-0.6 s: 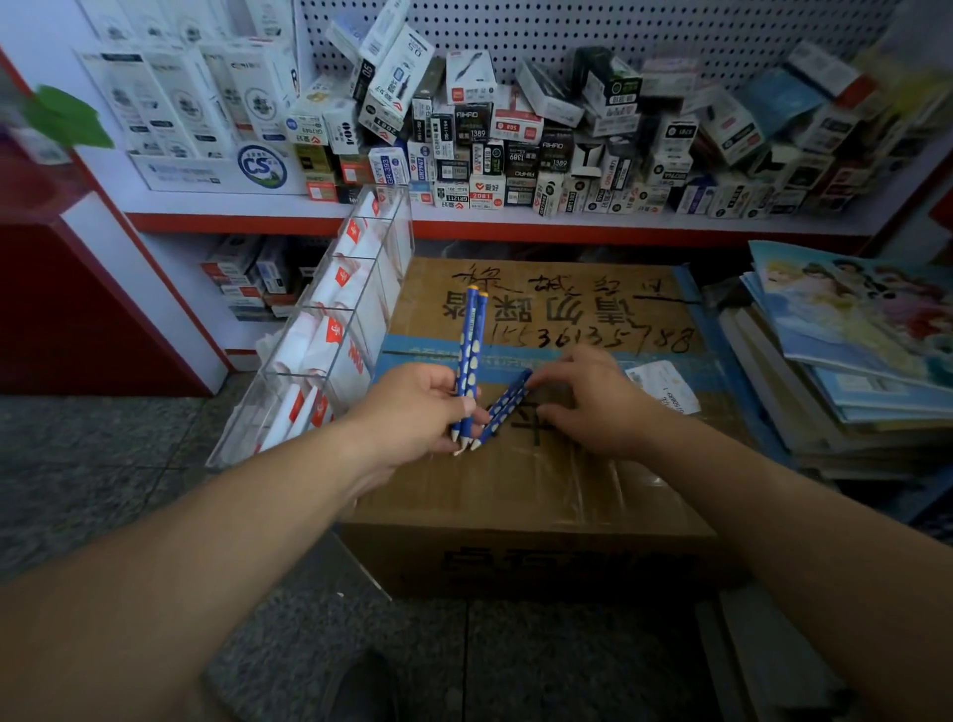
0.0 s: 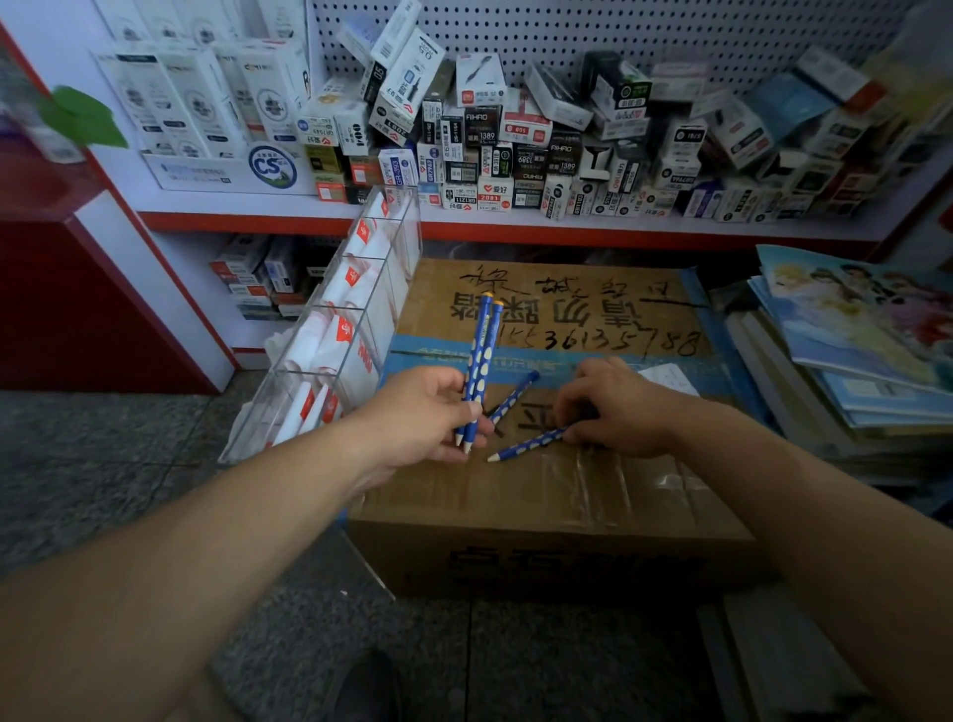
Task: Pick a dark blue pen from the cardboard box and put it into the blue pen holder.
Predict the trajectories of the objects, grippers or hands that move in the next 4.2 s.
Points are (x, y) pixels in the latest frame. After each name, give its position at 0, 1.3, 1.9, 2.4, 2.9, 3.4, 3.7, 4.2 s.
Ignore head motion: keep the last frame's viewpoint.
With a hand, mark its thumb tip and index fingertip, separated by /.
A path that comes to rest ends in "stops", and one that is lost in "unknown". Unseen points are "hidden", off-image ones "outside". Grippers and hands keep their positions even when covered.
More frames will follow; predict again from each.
dark blue spotted pen: (475, 366) (481, 356) (498, 351) (919, 421) outside (930, 468) (920, 473) (927, 486)
dark blue spotted pen: (482, 374) (489, 362) (508, 357) (941, 432) outside (944, 478) (933, 482) (941, 494)
dark blue spotted pen: (536, 442) (500, 363) (520, 358) outside outside outside outside outside
dark blue spotted pen: (506, 405) (506, 405) (571, 416) outside outside outside outside outside
left hand: (478, 406)/(490, 393) (503, 416)/(497, 389) (522, 409)/(519, 382) (922, 529)/(940, 506) outside (927, 552)/(941, 531) (922, 556)/(929, 530) (921, 570)/(932, 543)
right hand: (560, 434)/(555, 424) (523, 346)/(519, 344) (588, 412)/(594, 407) outside outside outside outside outside

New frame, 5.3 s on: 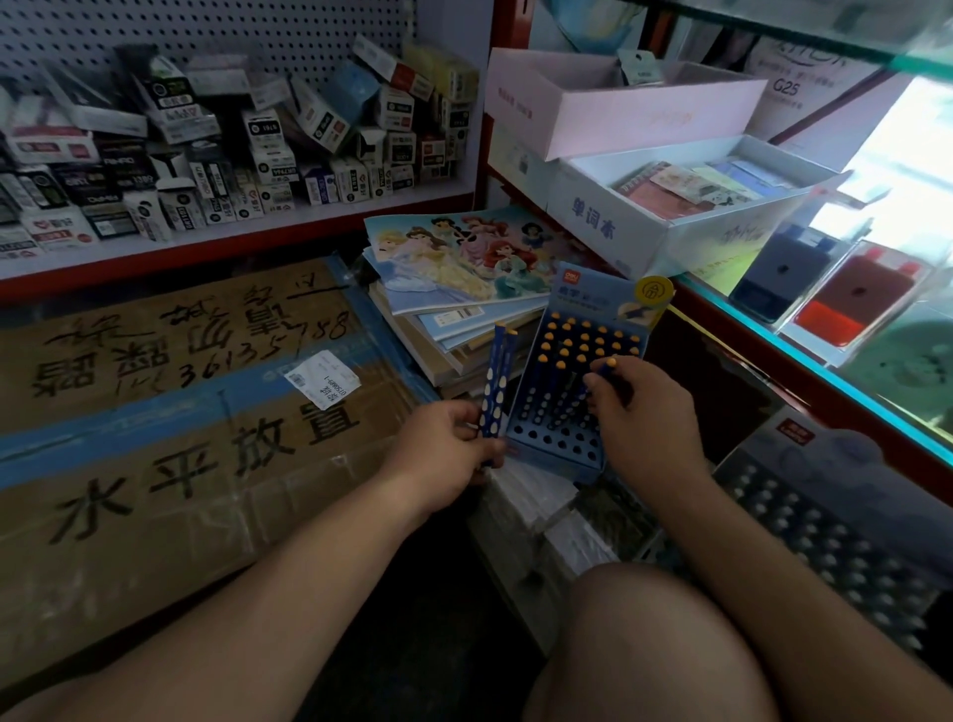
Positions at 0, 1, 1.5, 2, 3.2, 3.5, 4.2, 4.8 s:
dark blue spotted pen: (491, 387) (537, 398) (506, 373) (531, 383) (622, 393) (609, 398) (598, 408) hidden
dark blue spotted pen: (500, 390) (547, 401) (610, 388) (597, 397) hidden hidden hidden hidden
left hand: (504, 446)/(505, 427) (531, 454)/(540, 438) (513, 421)/(496, 411) (525, 429)/(510, 420) (517, 430)/(516, 404) (517, 445)/(519, 412) (520, 456)/(517, 421) (334, 433)/(325, 401)
right hand: (591, 371)/(589, 387) (555, 381)/(558, 382) (619, 366)/(613, 371) (602, 380)/(602, 393) (637, 368)/(633, 370) (615, 383)/(615, 383) (589, 394)/(608, 407) (431, 456)/(435, 438)

